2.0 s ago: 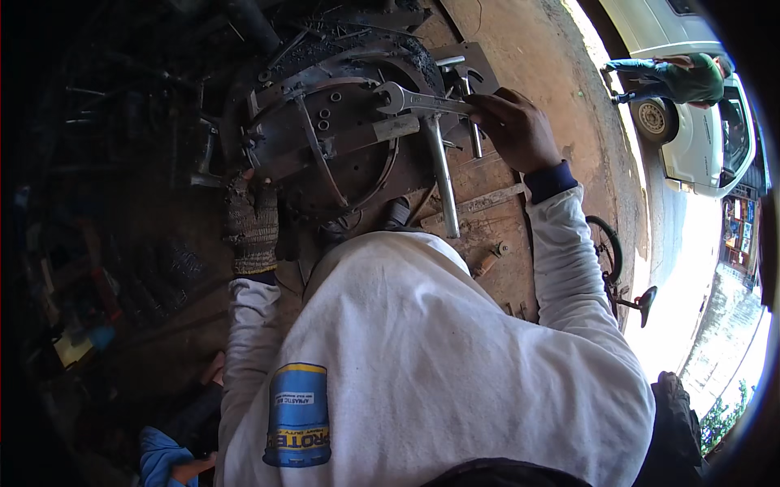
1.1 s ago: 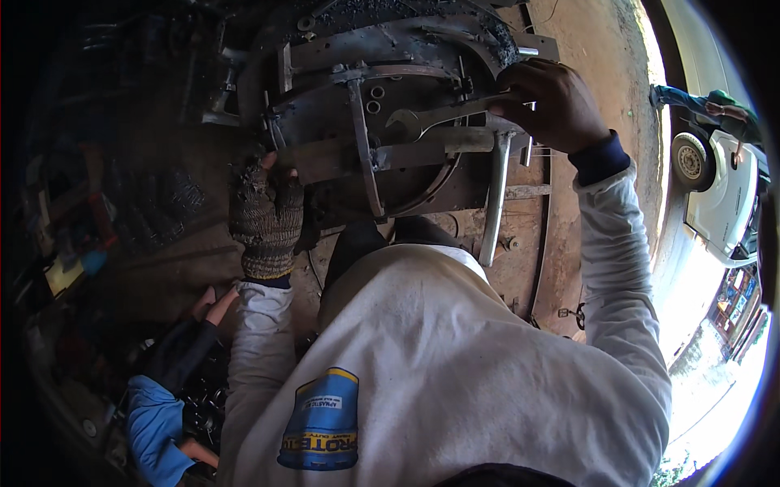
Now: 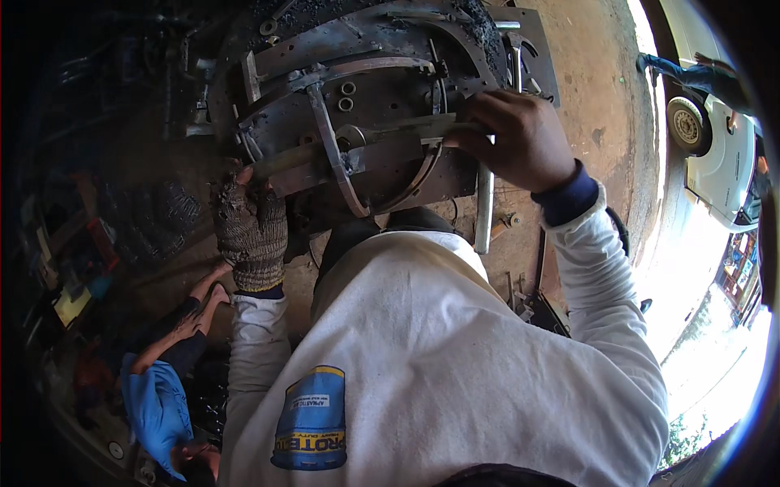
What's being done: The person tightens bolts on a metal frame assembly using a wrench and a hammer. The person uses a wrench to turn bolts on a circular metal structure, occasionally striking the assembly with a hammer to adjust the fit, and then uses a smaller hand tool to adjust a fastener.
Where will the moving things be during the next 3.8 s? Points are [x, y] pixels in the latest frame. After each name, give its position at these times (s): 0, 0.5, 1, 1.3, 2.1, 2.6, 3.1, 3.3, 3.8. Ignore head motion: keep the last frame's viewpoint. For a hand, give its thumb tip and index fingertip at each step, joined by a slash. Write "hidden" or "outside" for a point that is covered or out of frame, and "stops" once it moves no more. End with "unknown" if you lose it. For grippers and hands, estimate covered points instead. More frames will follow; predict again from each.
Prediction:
silver open-end wrench: [422, 127] [426, 134] [425, 130] [426, 127] [427, 107] [432, 131] [458, 109] [450, 80] [371, 39]
right hand: [452, 138]/[470, 123] [451, 148]/[462, 132] [455, 145]/[469, 136] [456, 139]/[465, 130] [459, 102]/[466, 89] [463, 150]/[471, 137] [488, 111]/[500, 97] [485, 80]/[501, 59] outside

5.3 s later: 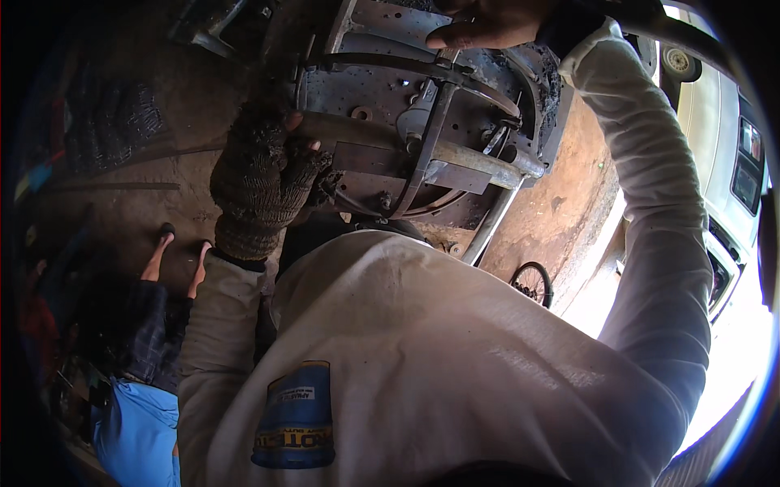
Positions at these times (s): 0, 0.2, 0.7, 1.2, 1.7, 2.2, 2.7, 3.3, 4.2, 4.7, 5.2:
silver open-end wrench: [444, 63] [437, 70] [397, 71] [424, 73] [475, 72] [419, 71] [395, 71] [472, 73] [441, 73] [449, 74] [412, 75]
right hand: [441, 46]/[479, 11] [432, 49]/[466, 12] [383, 35]/[395, 16] [411, 49]/[439, 33] [478, 54]/[507, 53] [404, 44]/[434, 17] [368, 48]/[384, 33] [478, 56]/[510, 50] [435, 56]/[440, 50] [457, 46]/[484, 35] [397, 44]/[420, 24]

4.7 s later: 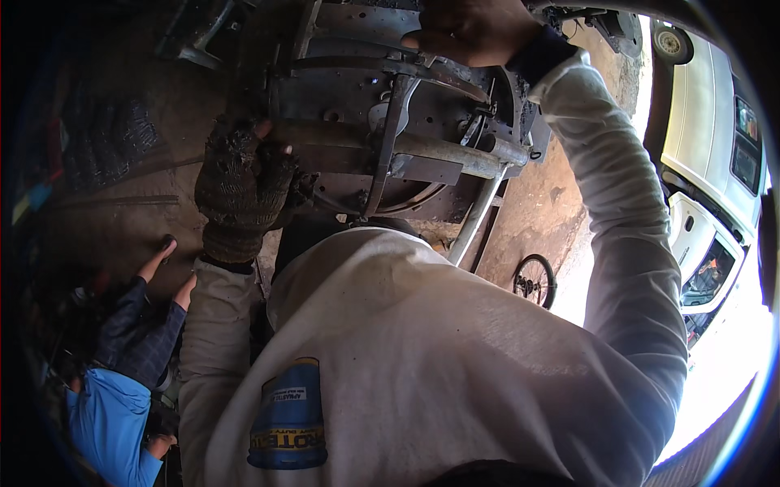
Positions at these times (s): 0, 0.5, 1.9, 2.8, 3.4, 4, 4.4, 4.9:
silver open-end wrench: [418, 67] [378, 71] [406, 62] [372, 194] [189, 188] [243, 126] [257, 112] [262, 111]
hammer with steel pipe handle: [483, 202] [483, 202] [483, 202] [483, 202] [483, 191] [475, 184] [430, 243] [447, 257]
left hand: [282, 148]/[267, 119] [285, 150]/[266, 121] [286, 152]/[265, 120] [264, 150]/[251, 121] [192, 144]/[205, 128] [275, 126]/[277, 85] [286, 115]/[284, 77] [291, 118]/[289, 78]
right hand: [423, 38]/[451, 24] [360, 43]/[382, 20] [408, 37]/[433, 19] [370, 241]/[386, 191] [471, 215]/[503, 211] [476, 194]/[458, 189] [422, 253]/[406, 249] [444, 262]/[429, 255]

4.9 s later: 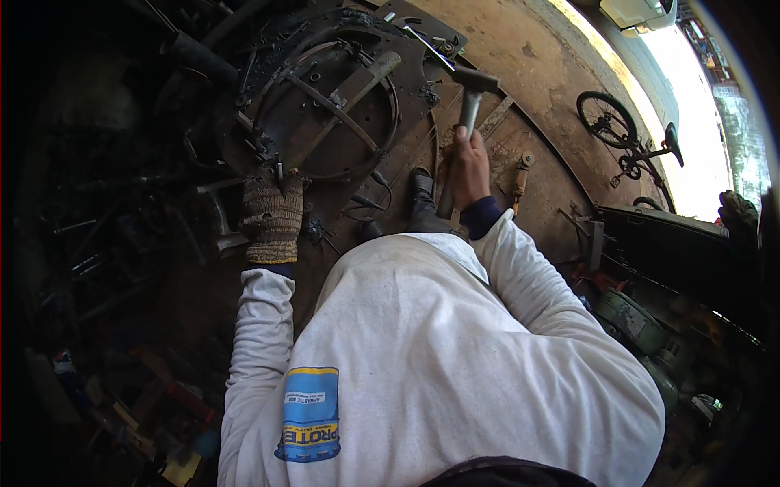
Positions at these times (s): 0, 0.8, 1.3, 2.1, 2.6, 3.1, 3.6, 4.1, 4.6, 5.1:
silver open-end wrench: [279, 186] [278, 187] [277, 189] [271, 193] [269, 199] [261, 205] [226, 214] [288, 43] [308, 54] [300, 48]
hammer with steel pipe handle: [466, 127] [449, 126] [441, 118] [426, 116] [420, 118] [419, 128] [428, 125] [427, 115] [422, 111] [424, 120]
left hand: [295, 171]/[273, 159] [297, 172]/[273, 164] [295, 174]/[271, 166] [294, 181]/[269, 165] [290, 182]/[267, 169] [284, 186]/[257, 177] [254, 199]/[234, 190] [303, 49]/[283, 47] [326, 58]/[306, 63] [266, 69]/[313, 50]
right hand: [462, 127]/[454, 138] [442, 134]/[437, 146] [439, 123]/[432, 134] [427, 117]/[414, 128] [421, 121]/[412, 135] [424, 135]/[412, 146] [439, 131]/[437, 142] [445, 119]/[448, 131] [437, 119]/[438, 131] [431, 131]/[428, 145]

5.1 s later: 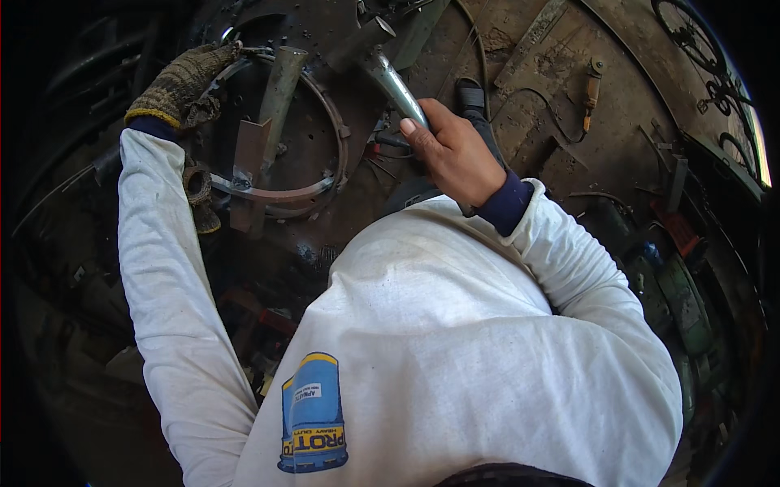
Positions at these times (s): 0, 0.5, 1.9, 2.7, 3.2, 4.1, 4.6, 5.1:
silver open-end wrench: [219, 55] [219, 44] [221, 48] [224, 47] [224, 47] [231, 41] [234, 41] [241, 34]
hammer with steel pipe handle: [400, 95] [393, 132] [415, 116] [413, 116] [414, 119] [408, 116] [397, 134] [413, 119]
left hand: [198, 101]/[235, 46] [195, 93]/[231, 40] [211, 104]/[241, 46] [246, 39]/[247, 49] [247, 41]/[247, 45] [251, 36]/[248, 51] [251, 53]/[248, 44] [256, 44]/[258, 40]
right hand: [403, 124]/[412, 133] [396, 159]/[405, 150] [409, 164]/[422, 131] [410, 158]/[426, 128] [413, 160]/[427, 130] [418, 155]/[424, 120] [415, 166]/[409, 119] [425, 157]/[421, 116]

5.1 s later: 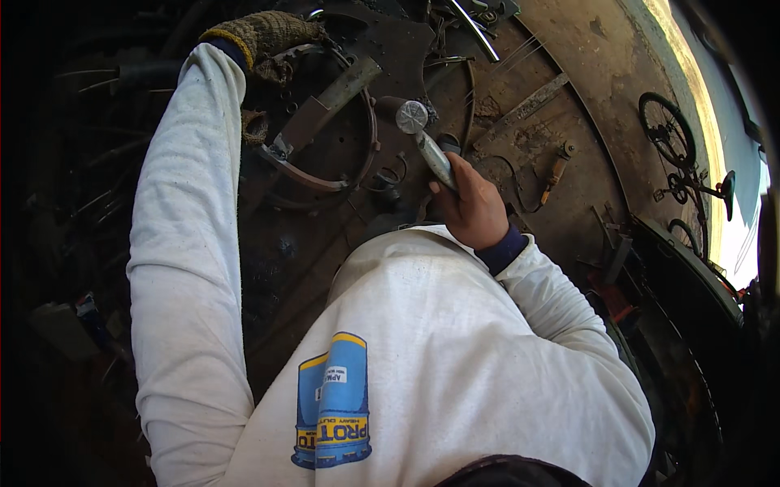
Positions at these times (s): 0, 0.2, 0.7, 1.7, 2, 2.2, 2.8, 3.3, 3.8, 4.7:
silver open-end wrench: [305, 23] [300, 24] [161, 135] [254, 215] [251, 217] [255, 211] [256, 212] [252, 212] [251, 220] [208, 282]
hammer with steel pipe handle: [433, 155] [452, 124] [453, 86] [438, 87] [378, 133] stops
left hand: [314, 38]/[312, 36] [308, 46]/[309, 31] [170, 113]/[170, 110] [256, 197]/[253, 195] [256, 200]/[254, 196] [259, 195]/[257, 193] [260, 194]/[260, 189] [256, 199]/[243, 192] [251, 203]/[244, 200] [159, 265]/[173, 231]
right hand: [432, 188]/[439, 154] [444, 158]/[452, 140] [444, 111]/[446, 109] [422, 91]/[463, 90] outside outside [317, 437]/[302, 366] [329, 122]/[292, 71] [341, 93]/[317, 34] [279, 233]/[262, 200]

